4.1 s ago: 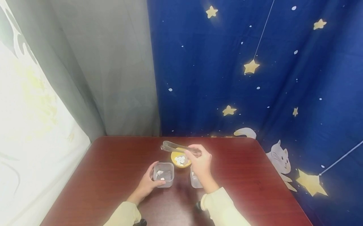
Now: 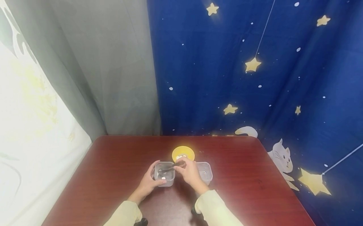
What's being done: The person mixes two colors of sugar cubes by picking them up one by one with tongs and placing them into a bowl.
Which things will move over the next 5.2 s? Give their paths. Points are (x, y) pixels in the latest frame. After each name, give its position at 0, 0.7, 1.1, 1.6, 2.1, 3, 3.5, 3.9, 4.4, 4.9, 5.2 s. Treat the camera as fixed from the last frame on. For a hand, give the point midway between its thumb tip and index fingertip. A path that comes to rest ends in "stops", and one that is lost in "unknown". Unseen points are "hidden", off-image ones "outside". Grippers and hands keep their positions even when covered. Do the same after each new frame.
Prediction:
metal tongs: (172, 166) (173, 166) (175, 163) (179, 158) (183, 151) (188, 137) (193, 135) (195, 137) (194, 140) (187, 147) (183, 153)
white sugar cube: hidden hidden hidden (164, 160) (166, 151) (169, 133) (174, 129) (177, 131) (181, 152) stops
right hand: (171, 166) (174, 165) (176, 162) (182, 157) (187, 151) (192, 139) (198, 136) (199, 139) (197, 142) (191, 148) (188, 153)

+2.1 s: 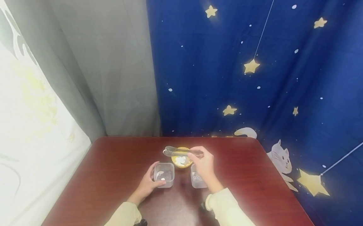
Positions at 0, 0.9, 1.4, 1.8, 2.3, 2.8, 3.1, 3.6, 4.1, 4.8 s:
metal tongs: (183, 152) (187, 138) (192, 136) (195, 138) (193, 141) (187, 148) (183, 154) (178, 161) (176, 168) (172, 170)
white sugar cube: (165, 152) (168, 134) (173, 130) (177, 132) (181, 153) stops
right hand: (186, 152) (192, 140) (197, 137) (198, 140) (196, 143) (191, 149) (187, 154) (182, 159) (176, 166) (172, 170)

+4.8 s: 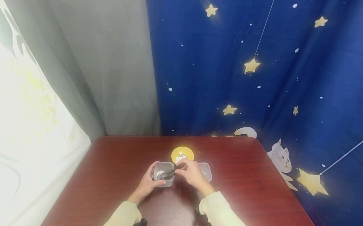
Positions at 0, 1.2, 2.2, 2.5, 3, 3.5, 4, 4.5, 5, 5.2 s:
metal tongs: (172, 170) (177, 163) (184, 150) (188, 145) (195, 138) (198, 134) (200, 140) (202, 147) (205, 151) (207, 152)
white sugar cube: hidden hidden (168, 150) (171, 144) (177, 134) (181, 129) hidden hidden hidden hidden
right hand: (172, 170) (179, 162) (189, 150) (193, 146) (201, 140) (205, 136) (206, 141) (207, 149) (210, 152) (211, 154)

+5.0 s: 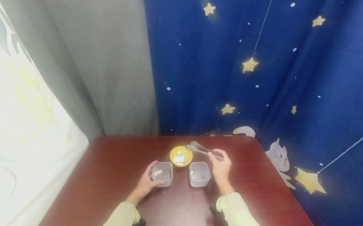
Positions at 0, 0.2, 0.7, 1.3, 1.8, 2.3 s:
metal tongs: (204, 151) (206, 152) (210, 156) (212, 159) stops
right hand: (208, 152) (210, 154) (214, 156) (214, 159) (214, 160) (212, 164)

